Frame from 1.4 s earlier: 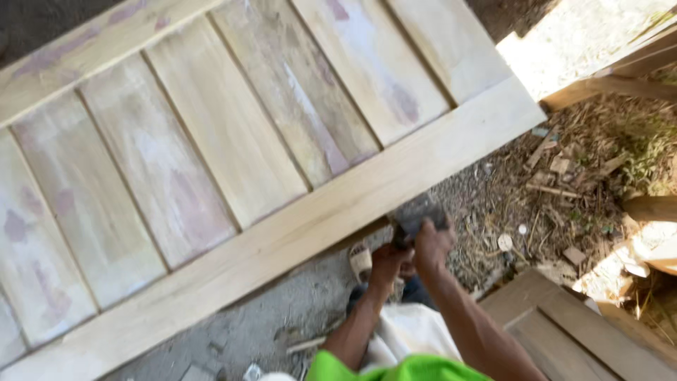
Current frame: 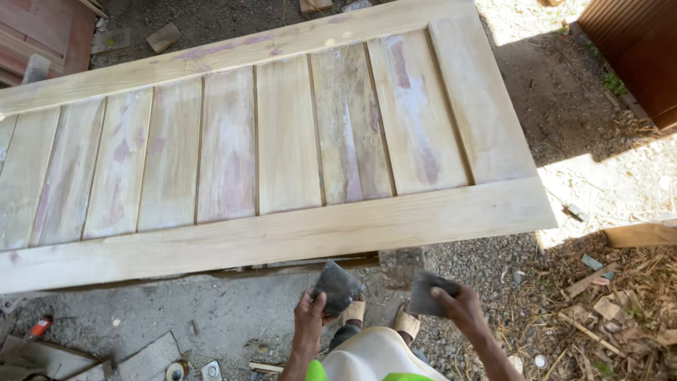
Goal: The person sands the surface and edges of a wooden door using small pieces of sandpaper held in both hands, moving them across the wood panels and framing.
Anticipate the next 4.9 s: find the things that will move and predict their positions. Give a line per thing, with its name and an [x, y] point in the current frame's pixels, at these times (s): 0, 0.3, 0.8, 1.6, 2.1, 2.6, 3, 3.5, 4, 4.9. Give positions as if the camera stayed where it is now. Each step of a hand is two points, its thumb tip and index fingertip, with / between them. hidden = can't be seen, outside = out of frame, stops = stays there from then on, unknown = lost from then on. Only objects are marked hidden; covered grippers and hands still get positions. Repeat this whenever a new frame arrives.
dark gray square scraper blade: [335, 288] [344, 300] [357, 314] [296, 320] [251, 311] [240, 330] [273, 314] [330, 316] [338, 289] [394, 339]
dark gray square scraper blade: [432, 294] [495, 295] [438, 296] [430, 359] [239, 329] [228, 345] [245, 341] [323, 324] [340, 306] [428, 292]
left hand: [323, 293]/[323, 291] [335, 306]/[336, 304] [357, 318]/[350, 313] [295, 324]/[294, 316] [253, 321]/[254, 297] [224, 334]/[248, 314] [265, 318]/[285, 312] [345, 317]/[336, 300] [330, 296]/[352, 277] [364, 334]/[404, 318]
right hand: [440, 290]/[441, 284] [486, 277]/[494, 289] [446, 274]/[441, 274] [448, 315]/[453, 315] [267, 329]/[267, 311] [258, 331]/[258, 313] [269, 335]/[269, 312] [335, 320]/[334, 291] [350, 315]/[343, 296] [435, 279]/[432, 288]

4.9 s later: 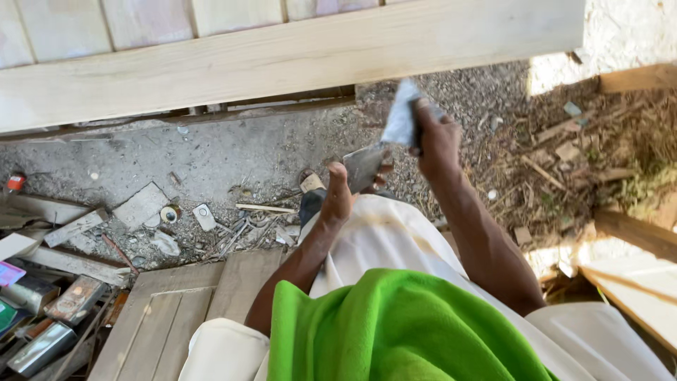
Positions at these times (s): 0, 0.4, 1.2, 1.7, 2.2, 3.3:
dark gray square scraper blade: [363, 167] [359, 143] [362, 123] hidden hidden hidden
dark gray square scraper blade: [405, 116] [413, 154] [387, 114] [401, 98] [395, 102] [380, 102]
left hand: [330, 161]/[376, 149] [376, 182]/[353, 121] [363, 127]/[369, 146] [332, 142]/[329, 137] [287, 232]/[281, 233] [224, 236]/[221, 236]
right hand: [415, 107]/[410, 119] [423, 167]/[422, 163] [400, 129]/[406, 120] [416, 107]/[424, 97] [449, 106]/[427, 107] [306, 161]/[313, 155]

